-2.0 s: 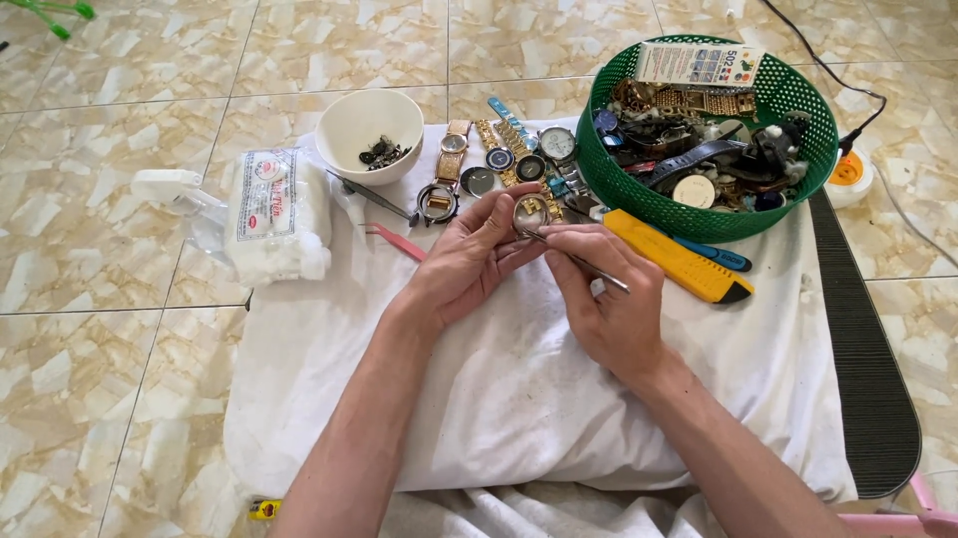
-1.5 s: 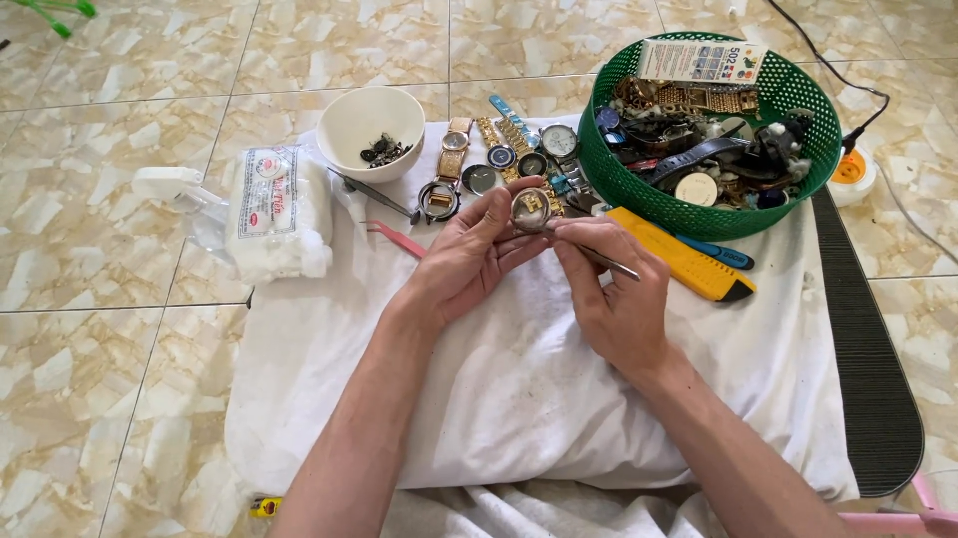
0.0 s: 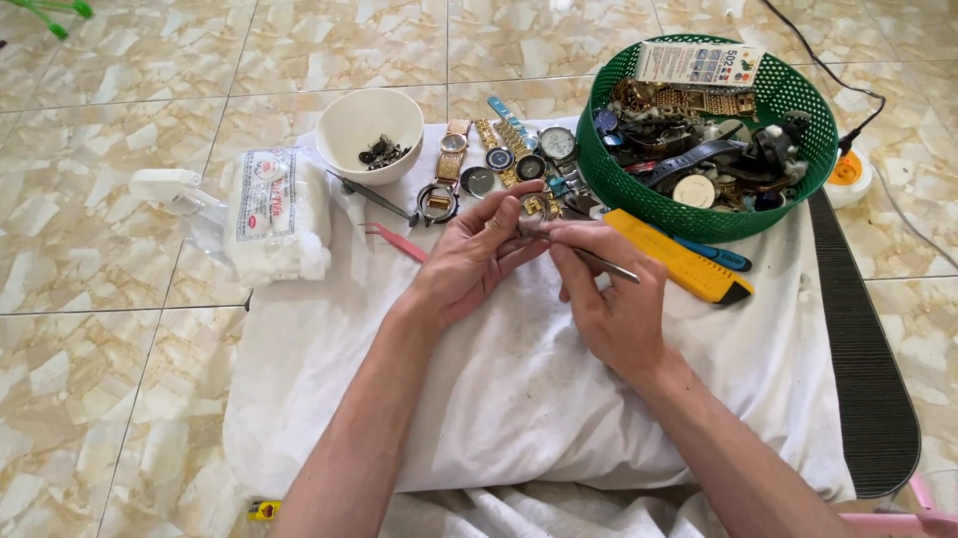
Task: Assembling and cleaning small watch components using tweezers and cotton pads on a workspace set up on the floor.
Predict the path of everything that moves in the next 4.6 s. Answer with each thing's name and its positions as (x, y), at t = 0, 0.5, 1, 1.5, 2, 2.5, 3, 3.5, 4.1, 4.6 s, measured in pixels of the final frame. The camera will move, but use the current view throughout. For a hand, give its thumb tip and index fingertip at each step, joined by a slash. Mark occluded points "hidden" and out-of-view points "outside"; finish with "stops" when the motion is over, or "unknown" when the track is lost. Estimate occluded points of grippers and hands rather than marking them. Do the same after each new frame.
round metal watch case: (531, 214) (530, 211) (531, 212) (516, 198) (505, 189) (489, 179) (497, 185) (486, 177) (488, 179) (479, 173)
silver metal tweezers: (596, 259) (599, 247) (593, 249) (614, 237) (609, 229) (595, 223) (592, 224) (615, 226) (601, 226) (614, 223)
left hand: (510, 196)/(533, 178) (503, 191)/(532, 172) (500, 191)/(527, 175) (481, 185)/(512, 162) (464, 178)/(496, 150) (464, 178)/(484, 159) (483, 183)/(496, 158) (457, 172)/(489, 157) (453, 172)/(494, 162) (446, 173)/(482, 156)
right hand: (554, 241)/(547, 235) (562, 236)/(553, 228) (556, 233)/(547, 223) (587, 219)/(580, 209) (582, 218)/(577, 211) (571, 217)/(562, 211) (568, 223)/(559, 216) (586, 215)/(585, 212) (572, 220)/(570, 214) (585, 214)/(581, 213)

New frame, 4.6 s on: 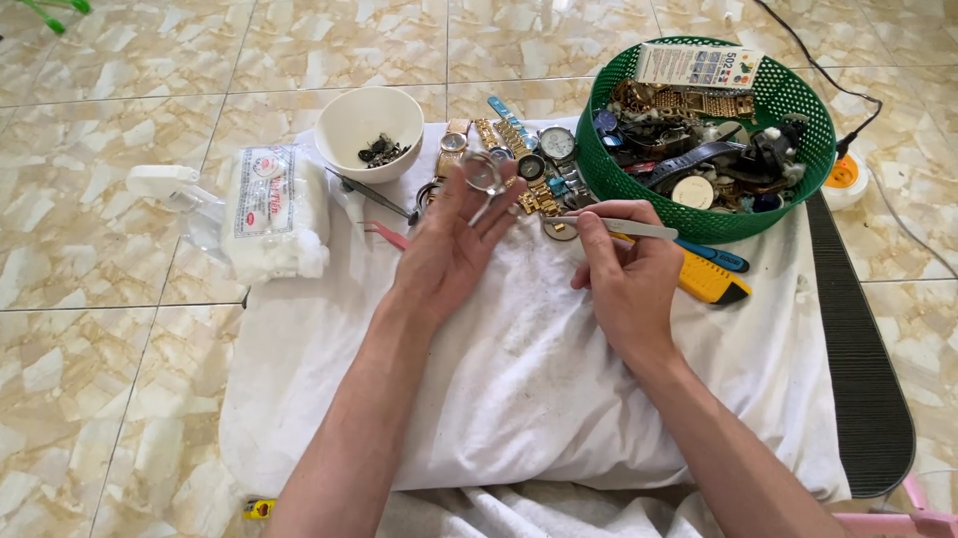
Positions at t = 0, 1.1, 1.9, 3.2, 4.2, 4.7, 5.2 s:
round metal watch case: (479, 172) (515, 189) (351, 193) (365, 191) (481, 189) (470, 195) (487, 215)
silver metal tweezers: (614, 224) (600, 202) (487, 180) (488, 208) (603, 197) (621, 213) (607, 225)
white cotton wad: hidden hidden hidden (409, 225) (543, 195) (535, 177) (539, 209)
left hand: (446, 171)/(481, 155) (477, 170)/(529, 180) (342, 179)/(346, 170) (320, 177)/(361, 194) (446, 180)/(494, 177) (419, 170)/(483, 184) (444, 181)/(503, 205)
right hand: (585, 214)/(581, 213) (562, 190)/(582, 178) (465, 171)/(472, 176) (480, 204)/(479, 201) (621, 187)/(611, 185) (633, 191)/(608, 202) (609, 205)/(599, 218)

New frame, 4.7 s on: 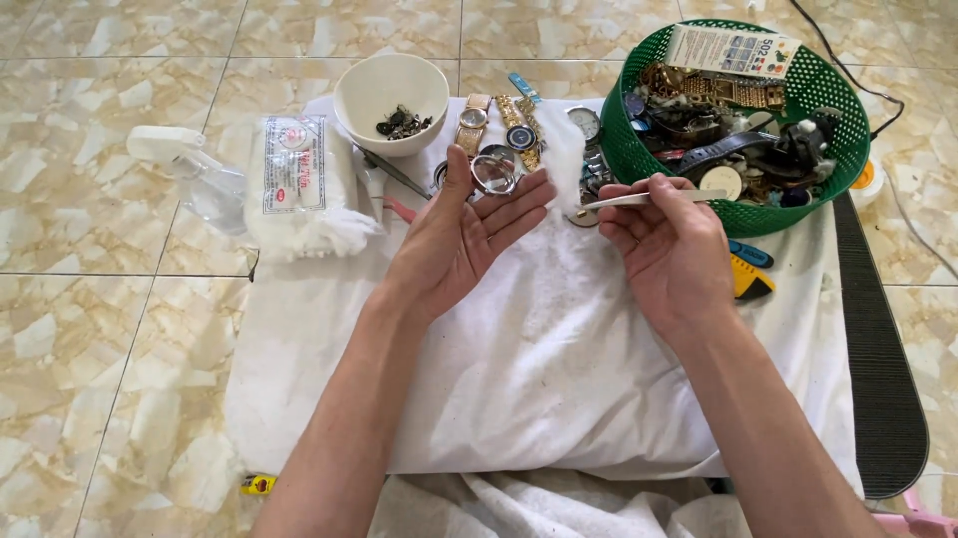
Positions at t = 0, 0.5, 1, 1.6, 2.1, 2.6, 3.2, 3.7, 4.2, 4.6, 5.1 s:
round metal watch case: (495, 173) (512, 195) (502, 190) (505, 193) (497, 189) (495, 188) (528, 204) (524, 186) (525, 194) stops
silver metal tweezers: (653, 197) (636, 211) (620, 211) (639, 209) (594, 217) (592, 204) (631, 207) (644, 202) (634, 218) (626, 214) (610, 225)
white cotton wad: (563, 157) (567, 191) (570, 187) (594, 198) (562, 208) (569, 200) (605, 196) hidden hidden hidden hidden
left hand: (444, 144)/(508, 163) (469, 157)/(528, 186) (450, 158)/(522, 180) (452, 161)/(520, 183) (445, 160)/(513, 180) (444, 161)/(515, 180) (500, 181)/(539, 185) (484, 163)/(537, 166) (490, 166)/(543, 169) (492, 170)/(540, 173) (492, 171)/(531, 166)
right hand: (667, 174)/(639, 185) (640, 188)/(629, 202) (574, 230)/(583, 193) (582, 199)/(616, 196) (564, 204)/(574, 204) (570, 194)/(568, 209) (582, 195)/(584, 184) (632, 163)/(606, 220) (602, 204)/(584, 190) (599, 194)/(584, 216) (585, 227)/(571, 218)

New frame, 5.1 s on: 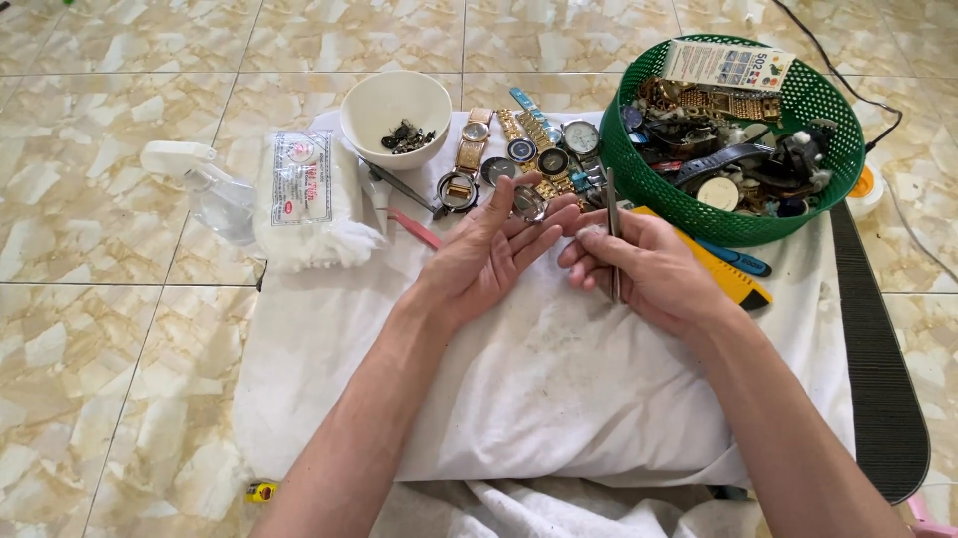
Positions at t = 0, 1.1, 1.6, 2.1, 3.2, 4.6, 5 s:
silver metal tweezers: (612, 229) (579, 265) stops
white cotton wad: hidden hidden (590, 212) (593, 217) hidden hidden (599, 172)
left hand: (496, 177)/(534, 173) (475, 172)/(524, 165) (481, 168)/(536, 166) (498, 180)/(537, 164) (553, 221)/(548, 174) (536, 215)/(541, 176) (491, 189)/(531, 146)
right hand: (586, 233)/(572, 224) (584, 210)/(577, 232) (611, 209)/(578, 181) (604, 210)/(592, 205) (556, 221)/(555, 204) (551, 221)/(545, 215) (608, 175)/(616, 165)

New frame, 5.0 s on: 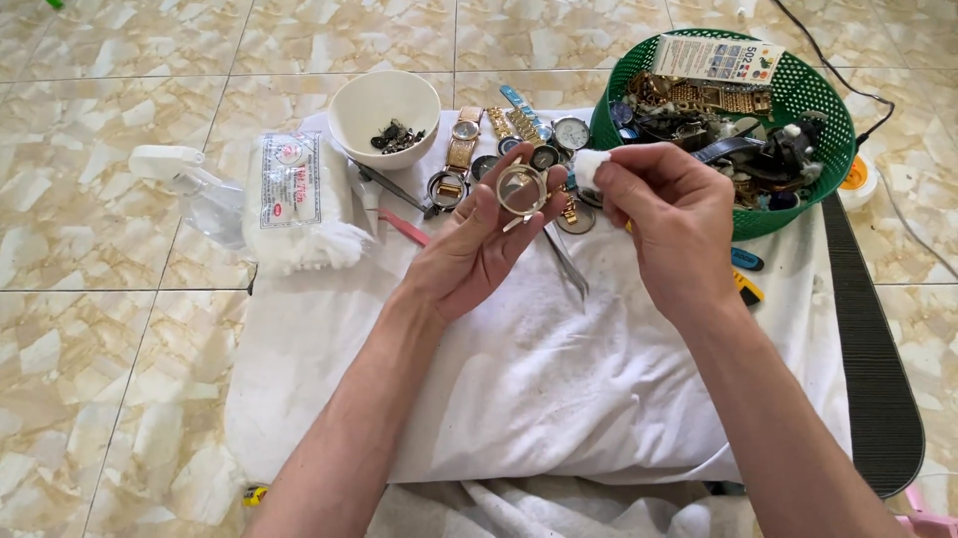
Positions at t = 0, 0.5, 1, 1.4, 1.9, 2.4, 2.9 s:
round metal watch case: (521, 190) (523, 197) (534, 198) (539, 214) (545, 209) (542, 196) (526, 191)
white cotton wad: (590, 167) (532, 198) (558, 208) (570, 200) (566, 198) (566, 195) (537, 191)
left hand: (481, 187)/(522, 143) (509, 206)/(523, 156) (549, 228)/(527, 160) (565, 239)/(541, 184) (571, 229)/(551, 174) (580, 231)/(545, 158) (525, 195)/(525, 160)
right hand: (599, 171)/(607, 160) (542, 199)/(548, 186) (564, 211)/(593, 187) (573, 204)/(600, 195) (573, 209)/(582, 193) (565, 209)/(582, 186) (543, 199)/(544, 182)

